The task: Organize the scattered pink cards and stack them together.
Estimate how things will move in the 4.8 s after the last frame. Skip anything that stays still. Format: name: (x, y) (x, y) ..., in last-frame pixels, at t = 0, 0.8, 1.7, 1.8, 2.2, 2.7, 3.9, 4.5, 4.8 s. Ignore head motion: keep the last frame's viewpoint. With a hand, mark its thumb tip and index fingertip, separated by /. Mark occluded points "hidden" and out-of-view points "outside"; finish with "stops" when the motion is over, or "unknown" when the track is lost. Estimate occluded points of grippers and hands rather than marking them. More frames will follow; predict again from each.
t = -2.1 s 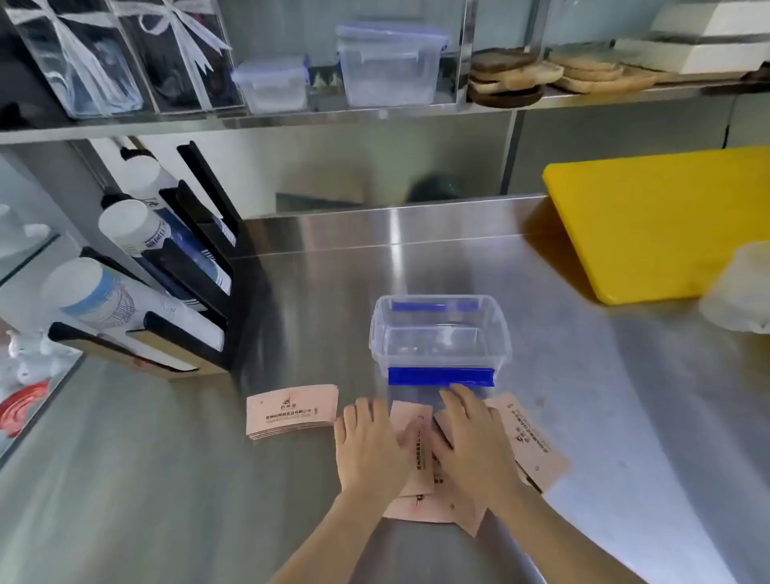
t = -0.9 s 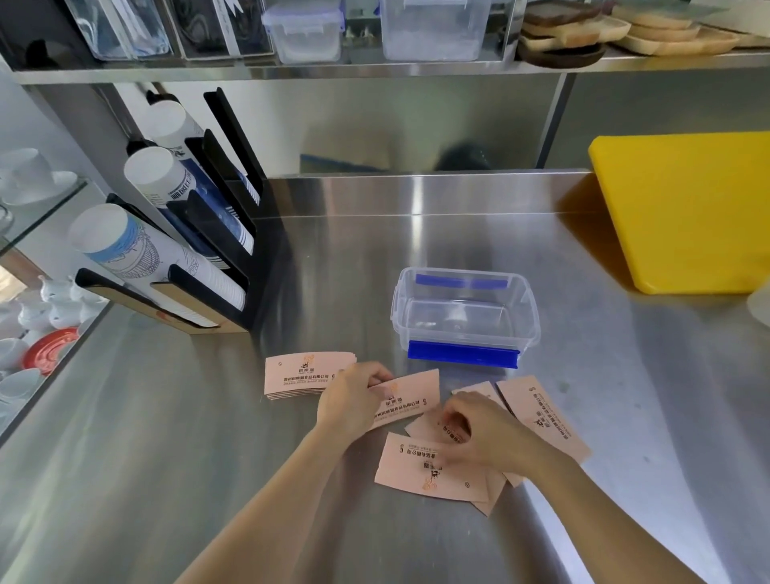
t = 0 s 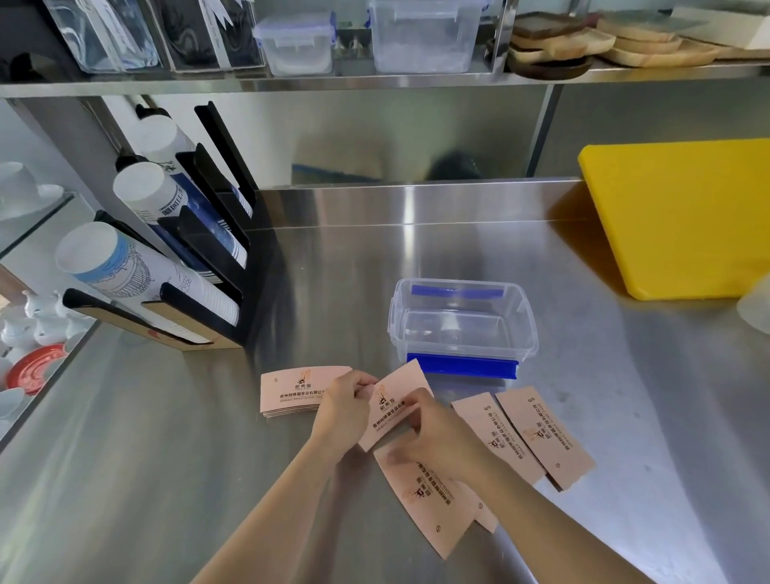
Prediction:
pink printed card: (387, 403) (391, 411) (396, 397) (397, 397) (386, 387) hidden hidden hidden hidden
pink printed card: (427, 494) (427, 494) (473, 493) (473, 491) (419, 398) (410, 390) hidden hidden hidden
pink printed card: (498, 437) (498, 437) (498, 437) (498, 437) (498, 437) (498, 437) (453, 396) hidden hidden
left hand: (367, 387)/(381, 389) (380, 393)/(385, 385) (374, 386)/(381, 384) (375, 387)/(382, 386) (364, 382)/(384, 375) (387, 386)/(389, 373) (404, 391)/(403, 371) (428, 390)/(432, 374) (426, 394)/(431, 378)
right hand: (384, 456)/(399, 406) (420, 400)/(429, 396) (457, 483)/(426, 437) (450, 468)/(436, 443) (436, 382)/(446, 384) (440, 406)/(443, 393) (447, 401)/(460, 408) (542, 433)/(487, 375) (541, 455)/(504, 385)

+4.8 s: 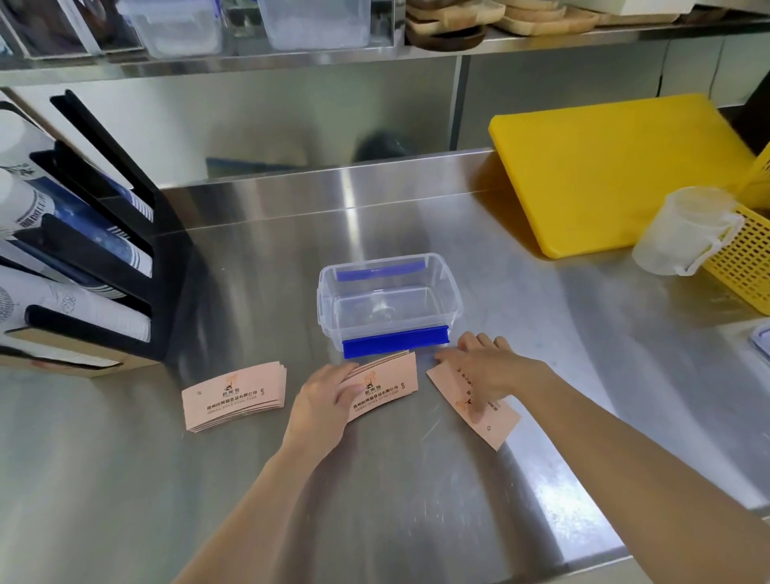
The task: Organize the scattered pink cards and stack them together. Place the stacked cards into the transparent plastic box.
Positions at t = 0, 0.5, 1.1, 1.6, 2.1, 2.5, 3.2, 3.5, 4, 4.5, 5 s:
stack of pink cards: (235, 395) (235, 395) (235, 395) (235, 395) (235, 395) (235, 395) (216, 402) (220, 394) (214, 405) (221, 405) (213, 406)
pink printed card: (473, 402) (419, 419) (373, 394) hidden hidden hidden hidden hidden hidden hidden hidden
left hand: (358, 379)/(363, 362) (346, 374)/(350, 358) (356, 388)/(360, 366) (331, 393)/(330, 394) (319, 395)/(316, 392) (231, 382)/(231, 384) (188, 400)/(191, 408) (207, 390)/(191, 402) (225, 426)/(212, 405) (220, 432)/(203, 394) (178, 391)/(196, 404)
right hand: (474, 417)/(437, 357) (424, 386)/(407, 363) (396, 390)/(391, 342) (400, 382)/(395, 366) (400, 382)/(391, 370) (316, 357)/(318, 345) (271, 375)/(274, 372) (256, 375)/(283, 375) (262, 402)/(267, 382) (277, 404)/(272, 375) (273, 364)/(259, 379)

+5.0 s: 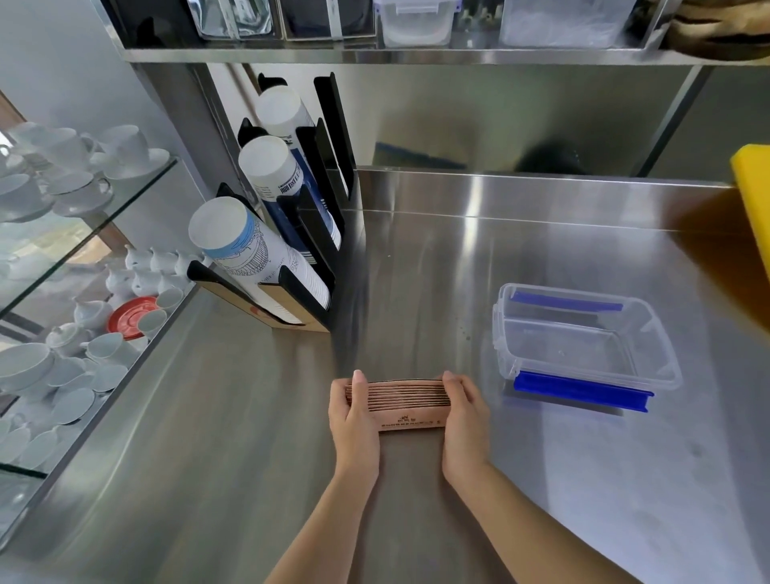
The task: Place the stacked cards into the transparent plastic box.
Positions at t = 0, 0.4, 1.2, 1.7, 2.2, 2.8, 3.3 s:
stack of pink cards: (403, 405) (411, 402) (399, 407) (408, 407) (406, 400) (592, 313) (606, 313)
left hand: (358, 371)/(372, 390) (367, 372)/(384, 366) (381, 424)/(376, 396) (380, 426)/(376, 397) (374, 421)/(357, 395) (507, 316)/(474, 327) (526, 314)/(529, 308)
right hand: (445, 373)/(432, 385) (452, 381)/(434, 390) (453, 377)/(438, 392) (448, 431)/(445, 390) (446, 418)/(459, 384) (597, 324)/(635, 328) (606, 331)/(611, 333)

